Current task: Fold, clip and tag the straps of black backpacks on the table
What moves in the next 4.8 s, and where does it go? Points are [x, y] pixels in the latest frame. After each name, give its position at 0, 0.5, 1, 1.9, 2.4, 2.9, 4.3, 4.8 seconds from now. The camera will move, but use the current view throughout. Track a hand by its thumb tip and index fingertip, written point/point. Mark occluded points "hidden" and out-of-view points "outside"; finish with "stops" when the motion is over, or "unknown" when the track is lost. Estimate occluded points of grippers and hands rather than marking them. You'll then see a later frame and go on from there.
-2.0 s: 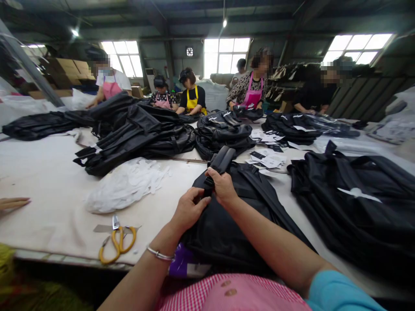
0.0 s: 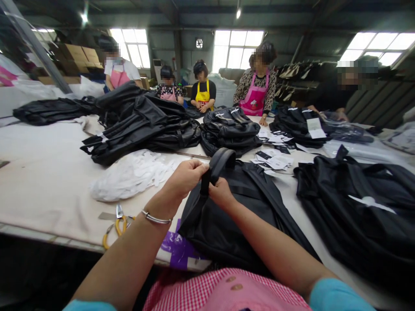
black backpack: [236, 216] [236, 215] [236, 213] [236, 213] [237, 216] [236, 219] [238, 209] [245, 206]
left hand: [210, 167]/[205, 173] [211, 170]/[210, 161] [224, 162]/[220, 137] [204, 210]/[207, 211] [199, 215]/[202, 205] [227, 157]/[220, 151] [201, 206]/[202, 205] [210, 189]/[213, 201]
right hand: [204, 180]/[205, 187] [203, 184]/[202, 190] [204, 186]/[204, 190] [226, 157]/[225, 164] [230, 157]/[228, 163] [209, 169]/[199, 181] [210, 193]/[205, 182] [210, 190]/[208, 185]

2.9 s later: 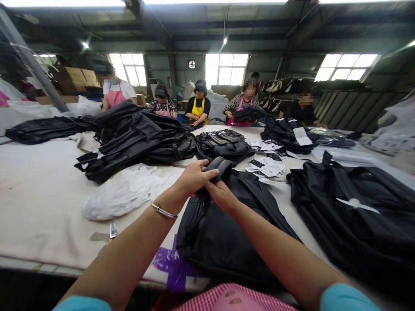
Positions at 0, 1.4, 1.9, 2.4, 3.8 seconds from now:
black backpack: [232, 230] [235, 220] [241, 217] [234, 217] [215, 199]
left hand: [220, 169]/[214, 163] [198, 219]/[199, 217] [206, 201]/[209, 213] [208, 207]/[206, 218] [203, 222]/[205, 223]
right hand: [203, 182]/[195, 193] [207, 205]/[201, 194] [207, 202]/[204, 196] [205, 206]/[201, 200] [165, 186]/[170, 182]

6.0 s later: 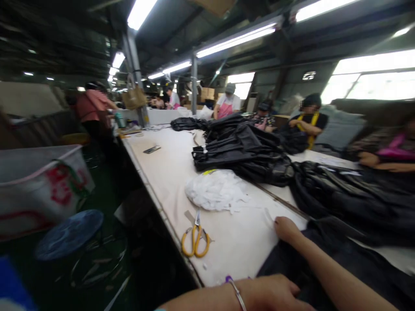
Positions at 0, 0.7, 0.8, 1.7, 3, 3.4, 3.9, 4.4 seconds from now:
white plastic strap tie: [270, 219] outside outside outside outside [330, 302] [334, 310] [325, 304]
right hand: [275, 221]/[277, 227] outside outside [339, 304]/outside outside [328, 301]/outside outside outside/[321, 293]

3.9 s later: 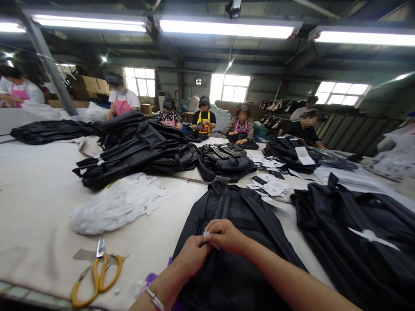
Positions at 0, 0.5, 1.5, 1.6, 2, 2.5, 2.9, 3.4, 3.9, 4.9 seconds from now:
black backpack: [233, 244] [235, 251] [234, 249] [234, 250] [234, 249] [232, 247] [231, 247] [232, 246] [237, 253] [241, 250]
left hand: [214, 244]/[216, 249] [213, 243]/[214, 250] [215, 244]/[214, 251] [215, 243]/[214, 252] [215, 244]/[212, 255] [214, 243]/[215, 251] [214, 244]/[215, 252] [212, 244]/[214, 254] [213, 245]/[214, 253] [211, 234]/[208, 252]
right hand: [205, 238]/[207, 244] [212, 238]/[206, 232] [209, 238]/[204, 236] [209, 237]/[205, 236] [209, 237]/[205, 236] [207, 237]/[206, 239] [205, 239]/[204, 239] [202, 238]/[200, 235] [206, 232]/[207, 235] [218, 234]/[222, 249]

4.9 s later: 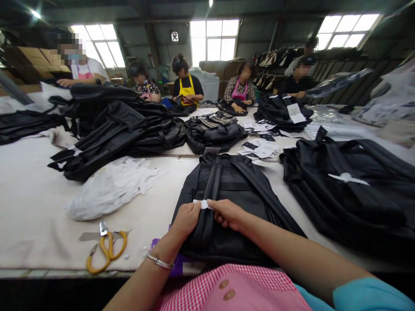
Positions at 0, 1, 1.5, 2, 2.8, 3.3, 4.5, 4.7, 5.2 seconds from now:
black backpack: [229, 209] [225, 208] [226, 210] [236, 213] [246, 212] [236, 214] [217, 208] [219, 210] [216, 207]
white plastic strap tie: [203, 204] [199, 203] [198, 199] [176, 192] stops
left hand: [200, 201]/[199, 215] [200, 199]/[200, 214] [199, 194]/[196, 210] [201, 188]/[192, 181] [249, 163]/[251, 166] [240, 164]/[244, 169] [233, 229]/[234, 233] [223, 202]/[228, 207] [227, 237]/[232, 247]
right hand: [208, 200]/[212, 211] [205, 203]/[210, 209] [232, 198]/[230, 199] [303, 222]/[305, 229] [275, 214]/[267, 211] [257, 218]/[262, 230] [243, 230]/[237, 226] [238, 228]/[231, 222] [241, 228]/[238, 226]

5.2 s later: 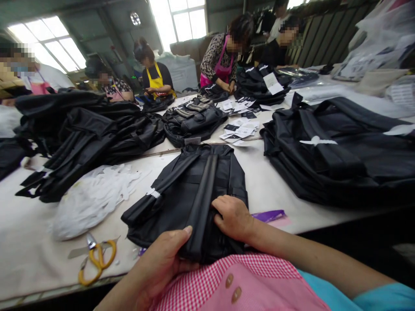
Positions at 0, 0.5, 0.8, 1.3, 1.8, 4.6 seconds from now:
left hand: [195, 228]/[203, 236] [205, 232]/[211, 239] [202, 221]/[206, 229] [205, 220]/[216, 236] [206, 232]/[202, 200] [199, 218]/[201, 217]
right hand: [218, 214]/[215, 213] [218, 211]/[201, 191] [213, 209]/[205, 199] [212, 209]/[205, 196] [217, 219]/[193, 196] [203, 190]/[196, 190]

